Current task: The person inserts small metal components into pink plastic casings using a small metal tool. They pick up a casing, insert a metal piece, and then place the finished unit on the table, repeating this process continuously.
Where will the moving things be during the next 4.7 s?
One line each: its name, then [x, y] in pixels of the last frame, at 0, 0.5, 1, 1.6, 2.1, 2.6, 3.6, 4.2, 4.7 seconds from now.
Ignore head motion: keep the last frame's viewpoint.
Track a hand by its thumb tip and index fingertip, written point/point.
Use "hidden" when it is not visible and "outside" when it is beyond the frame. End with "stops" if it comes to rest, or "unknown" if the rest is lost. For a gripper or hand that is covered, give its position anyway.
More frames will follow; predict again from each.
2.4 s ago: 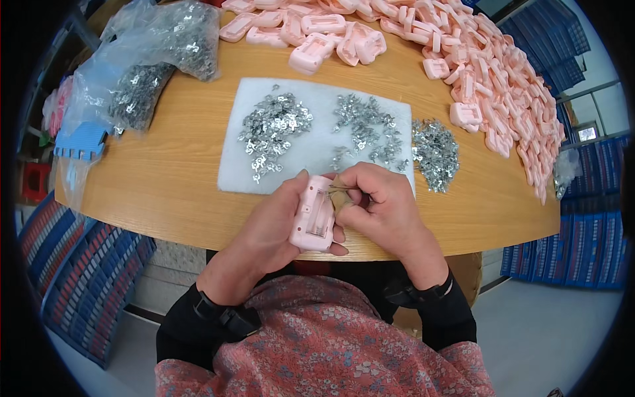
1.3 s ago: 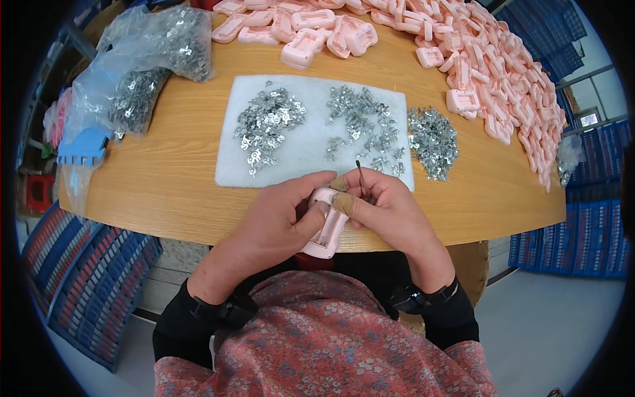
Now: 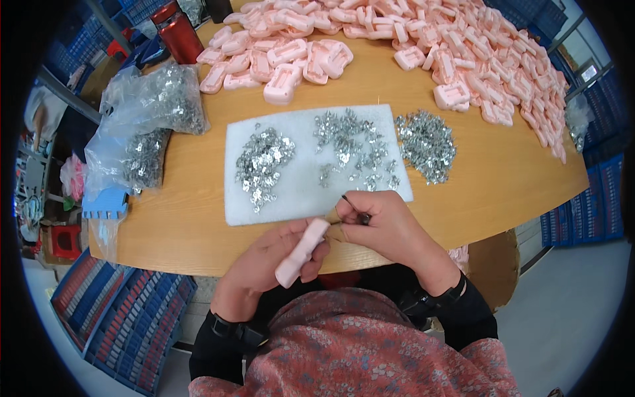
pink plastic casing: [302, 252] [292, 239] [295, 232] [286, 229] [277, 206] [270, 208] [273, 206] [286, 215] [296, 219]
small screwdriver: [355, 210] [337, 133] [298, 137] [314, 149] [318, 165] [317, 167] [312, 183] [337, 188] [341, 193]
small metal battery contact: hidden hidden hidden hidden [308, 179] [304, 181] [298, 190] [314, 211] [322, 215]
left hand: [303, 233]/[329, 231] [275, 215]/[300, 199] [289, 223]/[305, 195] [291, 225]/[307, 195] [287, 194]/[287, 172] [278, 196]/[279, 173] [284, 193]/[286, 173] [306, 216]/[306, 188] [314, 219]/[313, 192]
right hand: [335, 232]/[341, 223] [330, 144]/[330, 136] [309, 150]/[310, 143] [319, 162]/[321, 157] [319, 181]/[324, 175] [314, 180]/[320, 177] [315, 190]/[310, 179] [328, 209]/[334, 206] [332, 216]/[337, 214]

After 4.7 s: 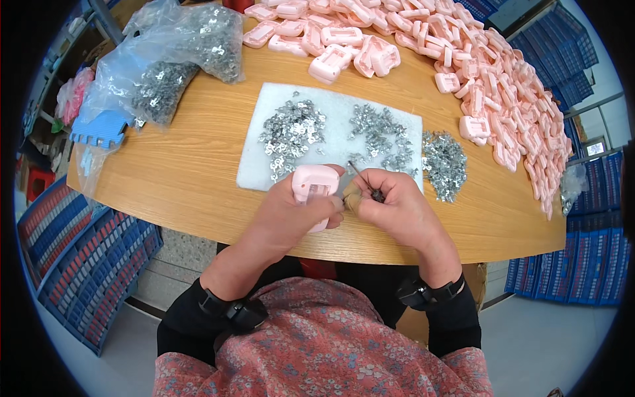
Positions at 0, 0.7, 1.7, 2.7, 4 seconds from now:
pink plastic casing: [316, 198] [318, 200] [329, 219] [342, 232] [318, 222]
small screwdriver: [367, 184] [372, 189] [354, 203] [387, 198] [406, 208]
left hand: [337, 202]/[338, 176] [342, 211]/[342, 180] [321, 181]/[350, 199] [338, 214]/[348, 190] [327, 192]/[366, 199]
right hand: [353, 204]/[357, 204] [355, 208]/[360, 210] [359, 214]/[357, 195] [358, 212]/[353, 207] [382, 214]/[376, 201]

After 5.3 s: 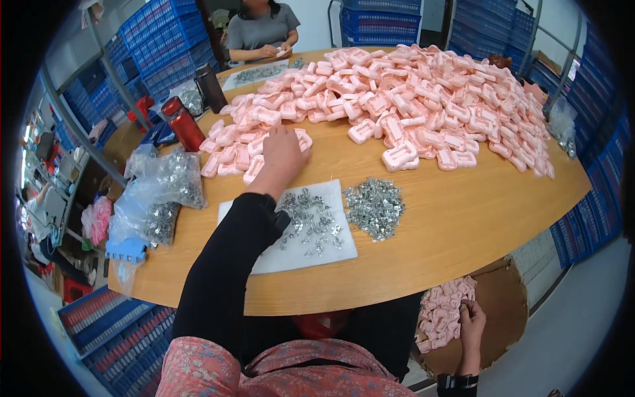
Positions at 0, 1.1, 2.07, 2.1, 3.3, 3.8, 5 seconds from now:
pink plastic casing: [301, 142] [278, 270] [284, 262] [284, 262] [277, 259] [301, 289] [304, 285]
small screwdriver: [467, 310] [379, 247] [318, 264] [319, 263] [323, 274] [343, 284] [322, 269]
wide metal battery contact: hidden hidden [309, 263] [309, 264] [303, 293] [323, 300] [310, 269]
left hand: [302, 145]/[291, 137] [278, 256]/[297, 242] [296, 254]/[303, 235] [297, 255]/[303, 236] [253, 243]/[285, 225] [296, 276]/[322, 273] [296, 263]/[321, 263]
right hand: [463, 306]/[462, 303] [370, 249]/[370, 239] [323, 262]/[315, 252] [323, 263]/[316, 252] [309, 294]/[308, 293] [337, 300]/[329, 289] [325, 277]/[324, 268]

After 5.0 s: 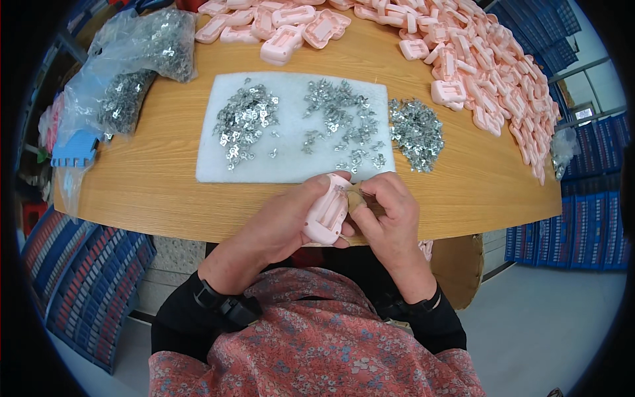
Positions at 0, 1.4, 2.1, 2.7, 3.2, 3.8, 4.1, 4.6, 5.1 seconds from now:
pink plastic casing: [328, 209] [333, 213] [332, 218] [339, 227] [303, 194] [303, 198] [304, 196] [348, 189] [314, 230]
small screwdriver: [358, 193] [354, 196] [383, 196] [388, 195] [373, 206] [376, 197] [357, 222] [399, 218] [407, 180]
left hand: [324, 177]/[347, 181] [333, 188]/[354, 189] [330, 190]/[352, 179] [332, 210]/[353, 186] [311, 173]/[340, 173] [313, 175]/[341, 180] [319, 169]/[340, 174] [319, 181]/[328, 158] [328, 199]/[351, 212]
right hand: [358, 203]/[363, 192] [359, 208]/[365, 202] [357, 206]/[351, 193] [358, 209]/[351, 198] [351, 205]/[346, 187] [351, 200]/[354, 180] [336, 218]/[336, 196] [370, 221]/[374, 198] [388, 183]/[387, 167]

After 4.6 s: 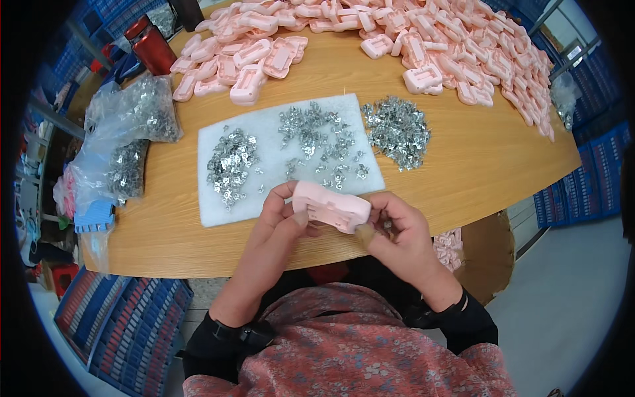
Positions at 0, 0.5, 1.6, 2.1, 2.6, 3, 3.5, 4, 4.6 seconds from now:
pink plastic casing: [330, 207] [307, 251] [292, 209] [296, 217] [303, 226] [308, 227] [317, 234] [319, 233] [289, 224]
small screwdriver: [387, 224] [389, 183] [348, 204] [351, 193] [332, 205] [318, 214] [350, 198] [345, 191] [359, 194]
left hand: [301, 207]/[308, 182] [310, 221]/[342, 227] [311, 207]/[306, 172] [311, 207]/[314, 179] [284, 193]/[323, 188] [293, 193]/[328, 197] [302, 194]/[334, 195] [310, 218]/[318, 191] [290, 200]/[318, 195]
right hand: [359, 232]/[358, 211] [371, 191]/[368, 176] [331, 211]/[334, 201] [335, 215]/[336, 209] [325, 213]/[322, 198] [326, 214]/[321, 202] [325, 207]/[325, 193] [325, 209]/[322, 204] [333, 202]/[332, 198]

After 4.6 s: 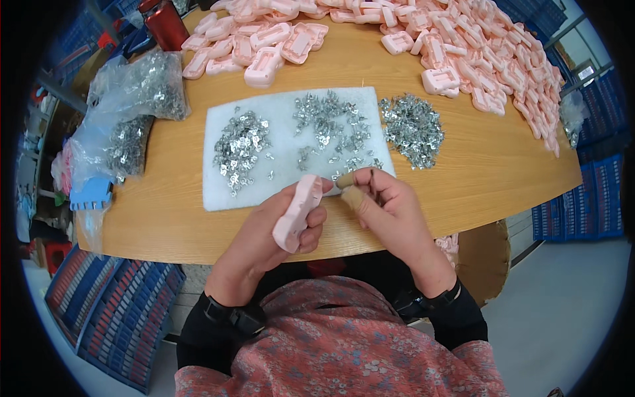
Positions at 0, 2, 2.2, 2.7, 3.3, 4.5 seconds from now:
pink plastic casing: [298, 213] [257, 217] [276, 213] [287, 216] [294, 223] [309, 233]
small screwdriver: [373, 189] [304, 147] [309, 171] [316, 195] [334, 185] [344, 180]
small metal battery contact: hidden [276, 176] [281, 187] [287, 195] hidden hidden
left hand: [301, 188]/[329, 186] [232, 186]/[267, 171] [252, 182]/[287, 170] [267, 183]/[298, 176] [276, 191]/[304, 179] [302, 220]/[308, 194]
right hand: [346, 195]/[344, 190] [281, 177]/[284, 172] [283, 190]/[291, 185] [319, 199]/[309, 184] [312, 200]/[307, 188] [317, 208]/[313, 202]

